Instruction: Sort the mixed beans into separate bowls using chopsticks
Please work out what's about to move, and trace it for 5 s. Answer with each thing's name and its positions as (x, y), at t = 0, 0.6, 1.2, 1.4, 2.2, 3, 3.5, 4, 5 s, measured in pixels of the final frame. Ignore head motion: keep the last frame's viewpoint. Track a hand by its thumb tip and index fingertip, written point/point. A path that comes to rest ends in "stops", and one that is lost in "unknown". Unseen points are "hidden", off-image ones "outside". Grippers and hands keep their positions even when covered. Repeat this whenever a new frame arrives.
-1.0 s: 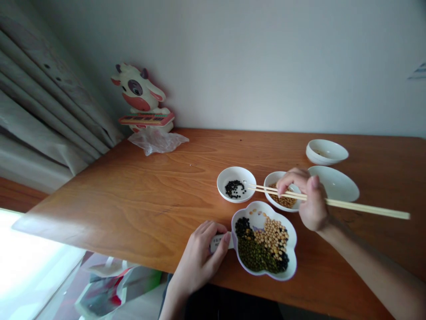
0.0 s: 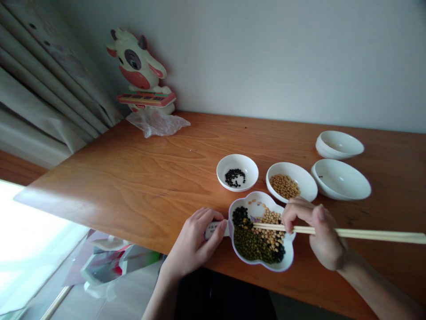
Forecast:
pair of wooden chopsticks: (339, 233) (339, 237) (326, 235) (327, 235) (338, 238) (338, 234) (349, 228) (338, 232) (339, 234)
right hand: (321, 214)/(293, 237) (325, 218)/(291, 227) (303, 218)/(281, 228) (306, 216)/(281, 228) (317, 221)/(289, 231) (318, 219)/(291, 232) (350, 209)/(305, 225) (317, 215)/(288, 225) (322, 217)/(290, 225)

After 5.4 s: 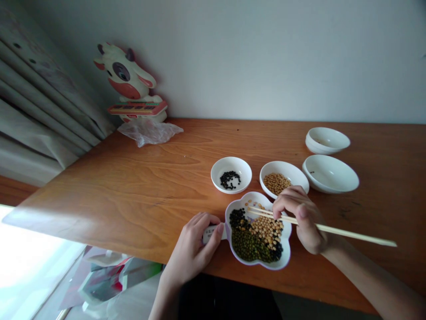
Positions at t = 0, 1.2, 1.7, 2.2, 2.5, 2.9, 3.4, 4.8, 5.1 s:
pair of wooden chopsticks: (322, 228) (339, 218) (338, 214) (357, 201) (342, 221) (330, 224) (333, 225) (328, 229) (327, 230)
right hand: (301, 212)/(279, 223) (319, 205)/(292, 219) (318, 199)/(292, 218) (387, 184)/(322, 193) (329, 205)/(294, 216) (309, 207)/(285, 217) (311, 208)/(287, 218) (305, 216)/(286, 231) (306, 217)/(284, 232)

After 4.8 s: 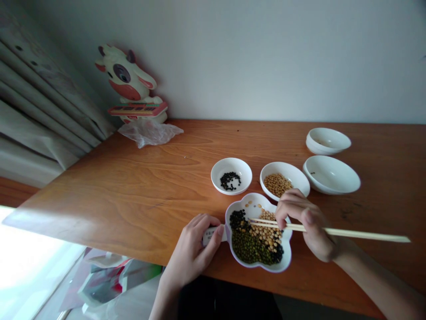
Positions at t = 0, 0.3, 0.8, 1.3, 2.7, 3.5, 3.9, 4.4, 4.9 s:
pair of wooden chopsticks: (329, 231) (328, 232) (343, 227) (350, 212) (326, 190) (291, 199) (288, 198) stops
right hand: (306, 218)/(286, 232) (307, 219)/(285, 233) (341, 212)/(298, 226) (373, 199)/(313, 204) (319, 166)/(276, 184) (256, 198)/(264, 215) stops

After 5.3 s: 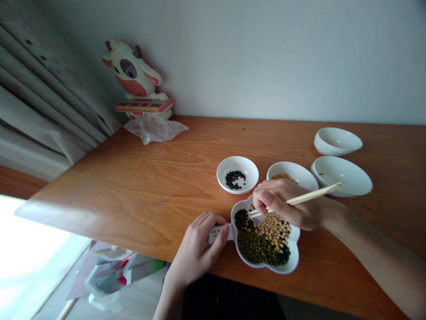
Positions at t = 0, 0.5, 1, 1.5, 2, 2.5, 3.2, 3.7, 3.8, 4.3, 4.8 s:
pair of wooden chopsticks: (296, 201) (326, 164) (318, 158) (268, 188) (262, 191) (284, 178) (271, 181) (268, 182) (269, 181) (335, 150) (341, 152)
right hand: (262, 198)/(268, 217) (276, 154)/(273, 192) (260, 161)/(275, 187) (237, 187)/(262, 207) (233, 191)/(262, 206) (246, 179)/(269, 201) (240, 182)/(263, 200) (239, 183)/(262, 201) (240, 183)/(263, 200) (275, 140)/(276, 171) (272, 163)/(283, 174)

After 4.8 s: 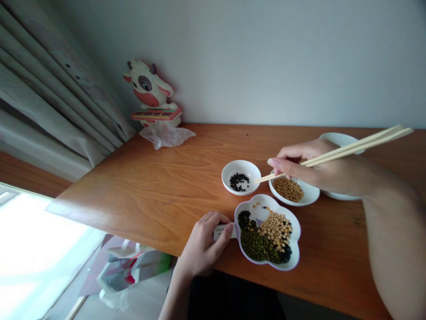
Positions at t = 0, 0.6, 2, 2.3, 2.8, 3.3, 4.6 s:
pair of wooden chopsticks: (332, 156) (354, 164) (312, 199) (303, 207) (308, 203) (294, 184) (271, 192)
right hand: (271, 165)/(282, 176) (285, 164)/(288, 185) (268, 199)/(282, 213) (262, 209)/(281, 219) (264, 204)/(276, 220) (253, 189)/(269, 207) (235, 194)/(257, 209)

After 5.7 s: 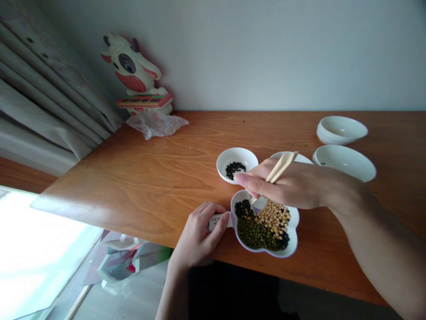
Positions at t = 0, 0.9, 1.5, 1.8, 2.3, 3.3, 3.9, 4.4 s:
pair of wooden chopsticks: (273, 178) (285, 182) (285, 177) (291, 179) (287, 183) (287, 188) (283, 190) (281, 193)
right hand: (237, 183)/(263, 199) (251, 196)/(276, 197) (250, 186)/(279, 191) (264, 195)/(278, 196) (257, 186)/(279, 200) (252, 190)/(275, 207) (249, 192)/(270, 206) (248, 194)/(269, 209)

